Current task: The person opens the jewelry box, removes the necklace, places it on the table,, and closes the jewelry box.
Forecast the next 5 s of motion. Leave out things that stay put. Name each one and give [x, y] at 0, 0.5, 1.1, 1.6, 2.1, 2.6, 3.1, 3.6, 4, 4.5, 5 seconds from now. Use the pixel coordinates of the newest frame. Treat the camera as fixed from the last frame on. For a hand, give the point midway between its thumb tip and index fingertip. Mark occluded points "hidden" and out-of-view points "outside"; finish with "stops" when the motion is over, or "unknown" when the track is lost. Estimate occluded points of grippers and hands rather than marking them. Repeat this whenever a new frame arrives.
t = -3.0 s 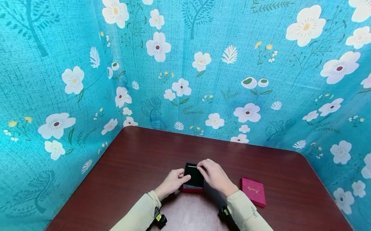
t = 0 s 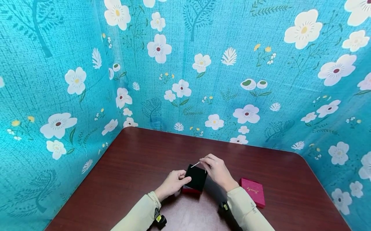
right hand: [203, 163] [204, 162] [205, 160] [206, 159] [207, 158] [208, 157] [210, 156] [212, 155] [212, 155] [213, 153] [215, 152]

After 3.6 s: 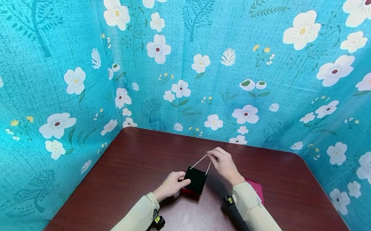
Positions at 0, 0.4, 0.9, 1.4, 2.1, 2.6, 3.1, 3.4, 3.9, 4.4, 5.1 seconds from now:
right hand: [211, 155] [211, 155] [212, 153] [214, 152] [215, 151] [216, 150] [216, 150] [216, 149] [217, 148] [217, 148] [218, 145]

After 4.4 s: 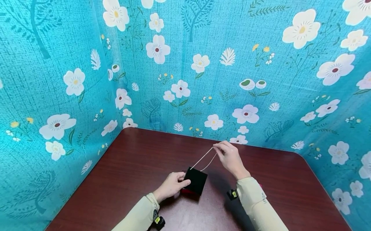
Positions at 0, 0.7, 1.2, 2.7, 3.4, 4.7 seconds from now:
silver chain necklace: [207, 158] [208, 157] [209, 157] [212, 156] stops
right hand: [217, 148] [218, 145] [220, 144] [227, 139] [230, 138] [235, 137]

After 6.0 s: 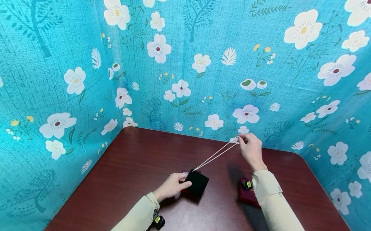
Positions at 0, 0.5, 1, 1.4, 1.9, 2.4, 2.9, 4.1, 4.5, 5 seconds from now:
silver chain necklace: [218, 155] [218, 154] [218, 154] [218, 154] [219, 155] [218, 155] [219, 154] [227, 159] [242, 150] [238, 156]
right hand: [242, 137] [241, 135] [242, 134] [242, 134] [243, 134] [242, 134] [242, 134] [244, 138] [253, 132] [246, 142]

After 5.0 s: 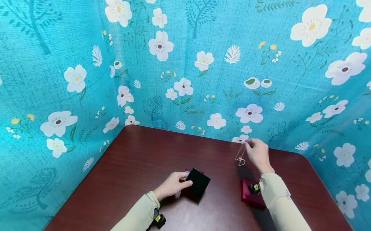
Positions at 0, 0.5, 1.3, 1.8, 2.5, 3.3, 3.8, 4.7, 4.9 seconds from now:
black foam insert: [198, 182] [197, 180] [196, 177] [195, 176] [195, 176] [196, 176] [197, 176] [201, 172] [201, 172]
silver chain necklace: [241, 156] [232, 164] [233, 166] stops
left hand: [192, 184] [190, 182] [190, 179] [191, 178] [190, 178] [191, 179] [194, 178] [192, 172] [192, 178]
right hand: [249, 142] [235, 159] [224, 181] [223, 185] [223, 185] [210, 167] [205, 169] [209, 167] [209, 168]

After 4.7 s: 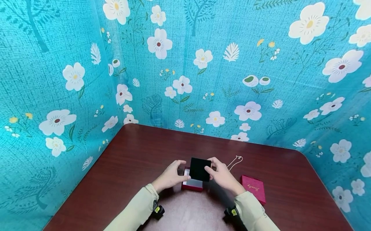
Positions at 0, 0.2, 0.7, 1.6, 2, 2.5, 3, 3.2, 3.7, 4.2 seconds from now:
black foam insert: [201, 169] [201, 170] [200, 171] [196, 175] stops
left hand: [191, 170] [192, 175] stops
right hand: [208, 165] [209, 165] [207, 167] [202, 170] [200, 171] [201, 171] [201, 171] [201, 171] [201, 172] [200, 174]

